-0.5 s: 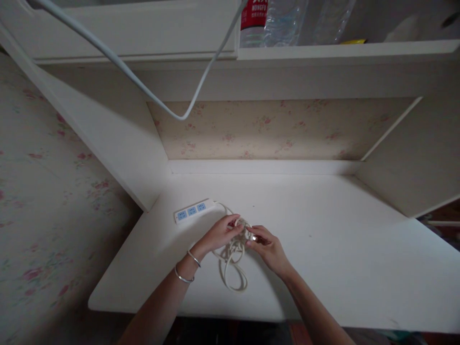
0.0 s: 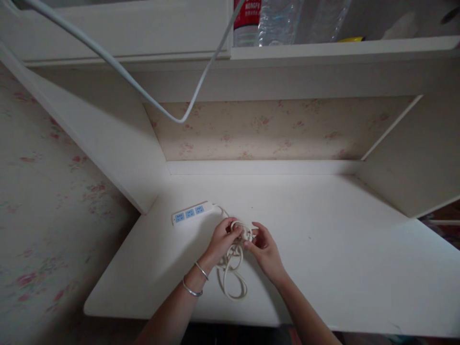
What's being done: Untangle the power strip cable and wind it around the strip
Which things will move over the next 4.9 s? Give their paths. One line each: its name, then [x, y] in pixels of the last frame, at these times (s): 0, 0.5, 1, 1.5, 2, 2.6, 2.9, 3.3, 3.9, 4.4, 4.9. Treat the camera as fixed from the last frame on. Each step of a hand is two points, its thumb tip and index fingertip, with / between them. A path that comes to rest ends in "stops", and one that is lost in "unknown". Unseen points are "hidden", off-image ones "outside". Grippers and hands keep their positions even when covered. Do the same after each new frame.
white power strip with cable: [239, 235] [239, 239] [236, 239] [237, 238] [237, 238] [238, 239] [239, 239] [234, 238] [233, 243] [231, 243] [233, 248]
left hand: [241, 226]/[240, 223] [236, 222]/[238, 222] [230, 222]/[232, 223] [229, 221]/[231, 222] [227, 223]/[228, 222] [230, 235]/[229, 226] [229, 235]/[231, 228] [234, 239]/[231, 225] [230, 238]/[235, 231] [225, 230]/[228, 225] [228, 231]/[230, 229]
right hand: [246, 243]/[251, 223] [244, 245]/[247, 238] [246, 240]/[244, 239] [249, 240]/[246, 235] [252, 223]/[253, 228] [251, 220]/[251, 226] [251, 223]/[251, 223] [241, 242]/[235, 233] [235, 237]/[231, 233] [237, 239]/[235, 242] [233, 236]/[233, 239]

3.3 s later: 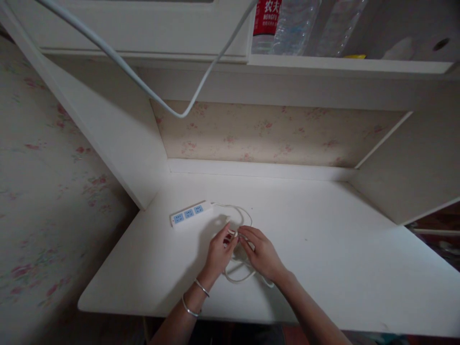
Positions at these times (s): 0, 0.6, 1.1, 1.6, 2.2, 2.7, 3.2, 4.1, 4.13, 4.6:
white power strip with cable: [236, 237] [235, 241] [233, 242] [234, 246] [230, 241] [229, 244] [230, 241] [240, 243] stops
left hand: [236, 238]/[233, 224] [232, 236]/[236, 229] [227, 228]/[230, 224] [230, 229]/[231, 227] [222, 225]/[224, 229] [227, 225]/[228, 233] [221, 223]/[225, 229] [238, 237]/[242, 231] [238, 237]/[242, 231] [232, 231]/[237, 229]
right hand: [244, 241]/[237, 231] [238, 236]/[233, 231] [240, 237]/[236, 241] [236, 234]/[234, 238] [243, 239]/[239, 242] [234, 240]/[234, 248] [251, 225]/[248, 233] [240, 210]/[240, 215] [240, 211]/[240, 215] [255, 220]/[252, 222]

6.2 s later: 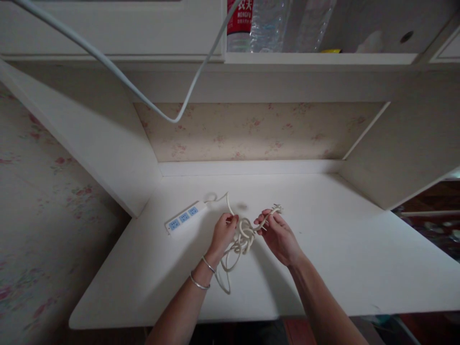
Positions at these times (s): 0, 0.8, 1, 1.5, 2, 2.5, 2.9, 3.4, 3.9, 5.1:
white power strip with cable: [242, 236] [250, 230] [247, 229] [240, 235] [239, 233] [239, 235] [239, 238] [236, 237] [241, 245] [240, 238]
left hand: [238, 216]/[236, 221] [254, 243]/[257, 235] [250, 240]/[248, 226] [237, 228]/[241, 220] [245, 236]/[245, 221] [238, 230]/[242, 220] [238, 228]/[242, 224] [229, 221]/[231, 222] [242, 227]/[244, 227] [240, 239]/[240, 226]
right hand: [270, 216]/[264, 213] [264, 217]/[261, 216] [260, 213]/[256, 215] [244, 218]/[243, 222] [244, 220]/[244, 226] [244, 232]/[248, 231] [246, 233]/[240, 237] [262, 244]/[257, 250] [250, 237]/[258, 254] [291, 193]/[290, 192]

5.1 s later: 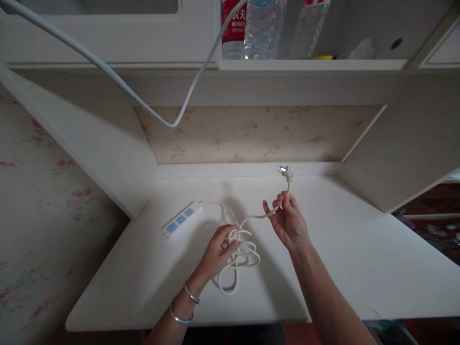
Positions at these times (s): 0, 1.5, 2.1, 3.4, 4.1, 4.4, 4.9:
white power strip with cable: [236, 241] [248, 246] [244, 249] [233, 249] [226, 247] stops
left hand: [237, 241]/[237, 228] [249, 243]/[248, 237] [250, 256]/[239, 248] [236, 240]/[233, 237] [229, 237]/[226, 235] [229, 237]/[225, 235] [227, 237]/[224, 231]
right hand: [287, 196]/[286, 195] [313, 218]/[304, 216] [298, 232]/[295, 226] [253, 250]/[248, 250] [253, 246]/[251, 245] [251, 247]/[249, 246] [245, 237]/[243, 238]

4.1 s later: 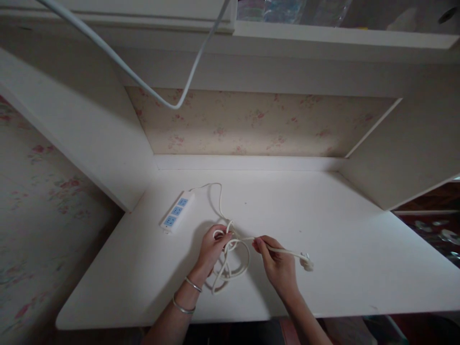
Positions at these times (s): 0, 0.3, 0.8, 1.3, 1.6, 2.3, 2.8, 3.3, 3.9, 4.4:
right hand: [258, 244]/[255, 242] [256, 245]/[252, 243] [249, 234]/[246, 234] [246, 240]/[242, 240] [245, 240]/[241, 240] [243, 238]/[241, 241] [237, 237]/[233, 239] [269, 227]/[258, 224] [282, 226]/[279, 220] [249, 234]/[249, 224]

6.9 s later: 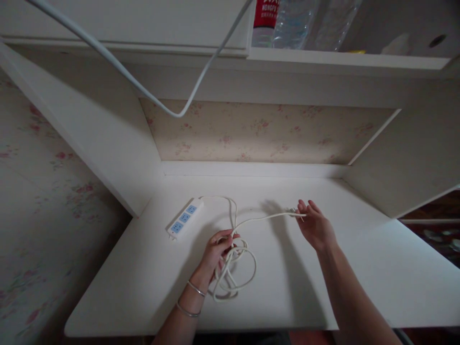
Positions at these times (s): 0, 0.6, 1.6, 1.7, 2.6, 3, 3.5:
right hand: [306, 207]/[310, 201] [313, 220]/[312, 219] [277, 217]/[278, 219] [276, 217]/[276, 219] [245, 246]/[240, 236] [246, 245]/[241, 240] [250, 248]/[243, 239]

